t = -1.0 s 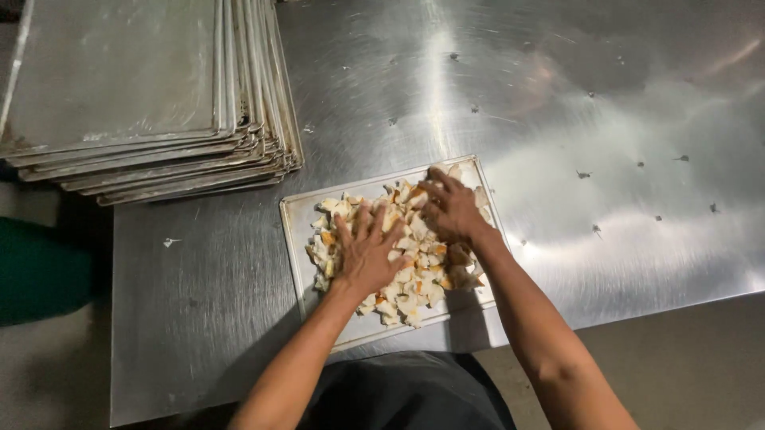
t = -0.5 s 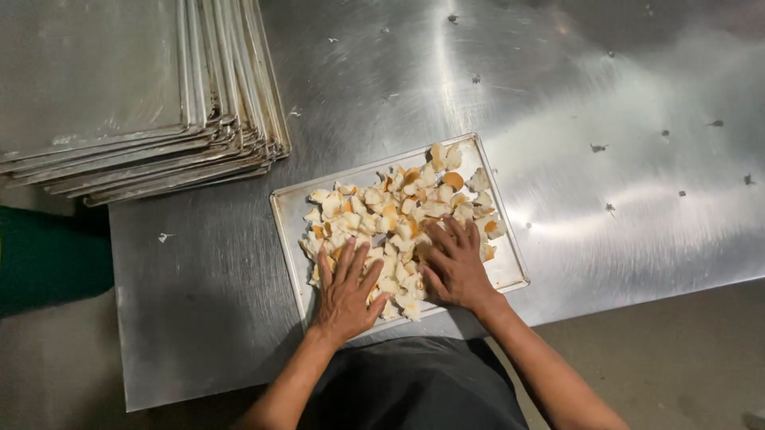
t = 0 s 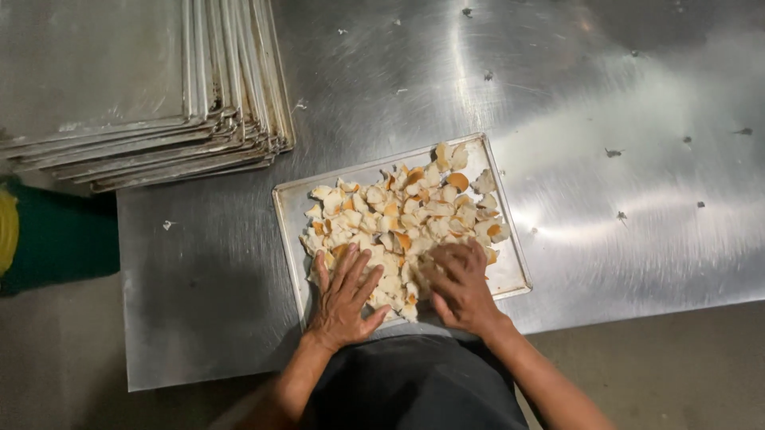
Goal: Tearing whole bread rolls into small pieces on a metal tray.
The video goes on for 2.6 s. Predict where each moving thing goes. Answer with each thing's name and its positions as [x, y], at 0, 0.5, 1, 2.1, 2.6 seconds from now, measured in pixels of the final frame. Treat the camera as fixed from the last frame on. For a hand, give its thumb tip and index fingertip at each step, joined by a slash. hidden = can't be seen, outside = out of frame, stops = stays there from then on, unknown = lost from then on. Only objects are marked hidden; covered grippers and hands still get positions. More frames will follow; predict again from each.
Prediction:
left hand: [387, 309]/[381, 266] [415, 320]/[411, 268] [387, 319]/[357, 279] [375, 301]/[359, 269] [319, 235]/[310, 216]
right hand: [431, 295]/[418, 273] [463, 232]/[469, 197] [445, 185]/[449, 154] [421, 267]/[412, 243] [348, 266]/[336, 238]

